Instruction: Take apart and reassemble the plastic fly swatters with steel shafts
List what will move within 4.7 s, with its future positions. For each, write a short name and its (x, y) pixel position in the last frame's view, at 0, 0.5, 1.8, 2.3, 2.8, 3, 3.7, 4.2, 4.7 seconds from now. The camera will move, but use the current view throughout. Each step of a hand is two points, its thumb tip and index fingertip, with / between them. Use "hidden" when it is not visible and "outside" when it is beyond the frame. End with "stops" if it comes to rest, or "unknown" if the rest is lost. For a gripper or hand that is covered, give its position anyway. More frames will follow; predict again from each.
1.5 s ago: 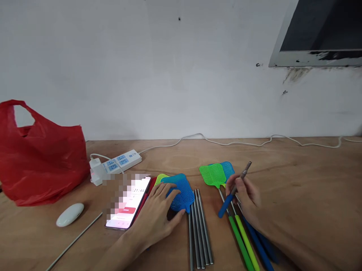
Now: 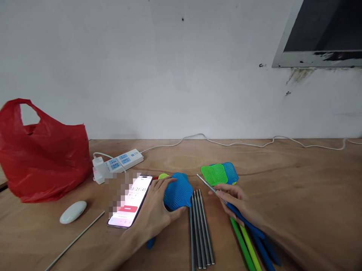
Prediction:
steel shaft with blue grip: (228, 205) (231, 219) (229, 225) (236, 216) (195, 204) (192, 205) (192, 211) (194, 210) (190, 203)
blue swatter head: (178, 192) (177, 188) (173, 188) (192, 164) (240, 170) (239, 175) (232, 182) (257, 171) (254, 172)
left hand: (182, 205)/(178, 180) (184, 199)/(176, 176) (170, 184)/(166, 167) (168, 178)/(163, 163) (191, 203)/(191, 211) (190, 208)/(186, 214) (195, 212)/(188, 221) (195, 212)/(187, 223) (188, 207)/(182, 219)
right hand: (215, 189)/(208, 192) (213, 207)/(202, 205) (210, 213)/(199, 207) (214, 192)/(213, 197) (228, 177)/(212, 182) (231, 174)/(213, 180) (223, 180)/(216, 186) (248, 170)/(249, 175) (242, 169)/(241, 172)

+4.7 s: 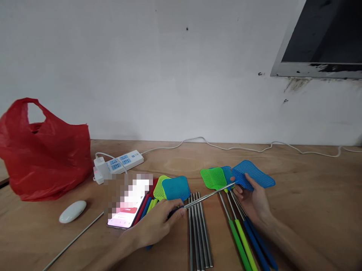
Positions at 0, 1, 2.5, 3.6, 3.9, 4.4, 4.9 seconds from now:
steel shaft with blue grip: (189, 205) (189, 211) (230, 226) (217, 233) stops
blue swatter head: (252, 176) (235, 185) (220, 172) (222, 176) (198, 180) stops
blue plastic grip: hidden hidden hidden (153, 235) (159, 227) (164, 227) (174, 227)
steel shaft: (205, 230) (205, 230) (205, 230) (205, 230) (205, 230) (208, 229) (212, 226)
left hand: (187, 209)/(181, 222) (191, 213)/(186, 226) (165, 191)/(159, 196) (175, 190)/(164, 209) (172, 190)/(162, 210) (176, 209)/(172, 227) (180, 221)/(181, 226)
right hand: (241, 173)/(240, 176) (221, 186)/(210, 185) (217, 187)/(222, 173) (222, 193)/(221, 185) (217, 198)/(215, 200) (207, 221)/(214, 224) (211, 219)/(218, 225)

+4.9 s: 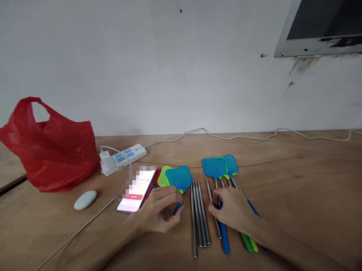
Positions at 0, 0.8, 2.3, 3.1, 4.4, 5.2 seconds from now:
blue plastic grip: (177, 210) (184, 201) (195, 193) (233, 208) (253, 223) (253, 224)
steel shaft: (213, 209) (219, 180) (222, 178) (221, 174) (210, 199) (210, 199)
left hand: (182, 204)/(183, 208) (191, 202)/(193, 200) (187, 197)/(190, 195) (182, 195)/(178, 186) (181, 188)/(174, 174) (182, 189)/(174, 172)
right hand: (212, 203)/(219, 208) (222, 173)/(218, 178) (215, 180)/(210, 184) (220, 172)/(219, 186) (209, 200)/(203, 208) (209, 200)/(204, 210)

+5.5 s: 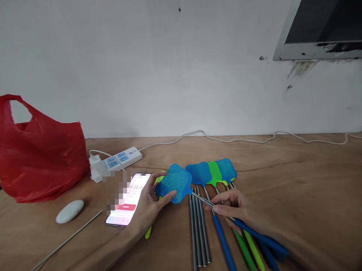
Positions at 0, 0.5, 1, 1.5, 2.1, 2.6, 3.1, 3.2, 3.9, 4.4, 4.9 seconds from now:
blue swatter head: (174, 184) (173, 181) (174, 184) (197, 160) (212, 161) (220, 166) stops
blue plastic grip: (260, 237) (259, 240) (256, 243) (248, 239) (243, 235) (242, 234) hidden hidden hidden hidden hidden
steel shaft: (212, 205) (212, 207) (211, 209) (220, 194) (224, 189) (229, 193) hidden hidden hidden hidden hidden
lime plastic grip: hidden hidden hidden hidden hidden (149, 229) (154, 225) (157, 222) (167, 219) (175, 214) (176, 224)
steel shaft: (204, 227) (204, 227) (204, 227) (204, 227) (204, 227) (204, 227) (204, 227) (205, 227) (212, 228) (212, 224) (217, 207)
left hand: (176, 189)/(167, 175) (174, 188)/(167, 168) (175, 191)/(167, 170) (170, 185)/(166, 168) (174, 196)/(174, 198) (162, 189)/(156, 195) (165, 193)/(160, 199) (164, 196)/(160, 201) (168, 206)/(167, 210) (179, 210)/(174, 214) (182, 215)/(173, 218)
right hand: (211, 207)/(205, 216) (210, 208)/(202, 215) (207, 209)/(198, 217) (215, 188)/(216, 195) (219, 187)/(219, 189) (224, 187)/(226, 192) (207, 222)/(199, 217) (206, 224)/(199, 222) (205, 222)/(209, 225) (212, 219)/(208, 218) (214, 200)/(215, 196)

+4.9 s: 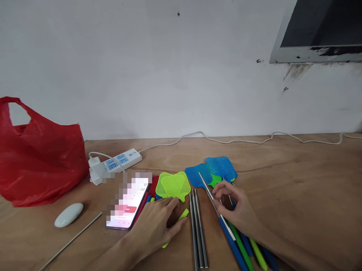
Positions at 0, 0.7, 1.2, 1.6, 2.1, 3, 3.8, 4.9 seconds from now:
lime plastic grip: (177, 225) (181, 217) (182, 217) (186, 220) (243, 234) (229, 236) (221, 210) (239, 217)
steel shaft: (218, 208) (218, 195) (218, 196) (217, 205) (234, 185) (229, 190) (239, 183) (226, 174)
lime plastic grip: (148, 207) (148, 207) (148, 207) (148, 207) (148, 207) (148, 207) (148, 207) (163, 222)
left hand: (183, 217)/(174, 219) (184, 219)/(180, 220) (186, 220)/(182, 221) (191, 220)/(185, 224) (179, 207)/(180, 214) (163, 189)/(157, 194) (164, 188)/(157, 196) (175, 200)/(171, 202)
right hand: (214, 201)/(215, 197) (224, 179)/(217, 190) (221, 178)/(218, 192) (209, 207)/(209, 210) (228, 174)/(231, 191) (225, 179)/(223, 193) (232, 185)/(225, 188) (225, 179)/(221, 195)

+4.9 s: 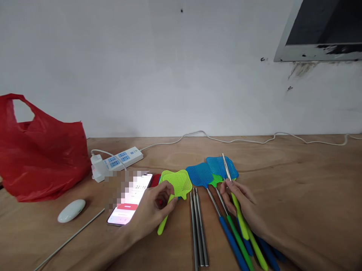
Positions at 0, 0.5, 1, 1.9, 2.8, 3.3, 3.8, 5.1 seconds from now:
lime plastic grip: (240, 217) (246, 222) (241, 209) (242, 222) (240, 222) (239, 224) (237, 222) (244, 226)
steel shaft: (228, 174) (223, 178) (232, 170) (244, 174) (239, 173) (231, 176) (230, 177) (217, 184)
lime plastic grip: (164, 221) (156, 216) hidden hidden (147, 223) (150, 212) (151, 213) (149, 221)
left hand: (176, 198)/(172, 201) (161, 193)/(163, 191) (168, 188)/(169, 184) (169, 189)/(160, 199) (163, 185)/(150, 203) (160, 191)/(156, 191) (157, 196)/(154, 199) (180, 197)/(176, 179)
right hand: (226, 178)/(222, 195) (220, 184)/(222, 200) (229, 174)/(231, 189) (231, 181)/(244, 199) (230, 180)/(243, 199) (224, 186)/(236, 200) (227, 177)/(232, 196) (218, 184)/(222, 203)

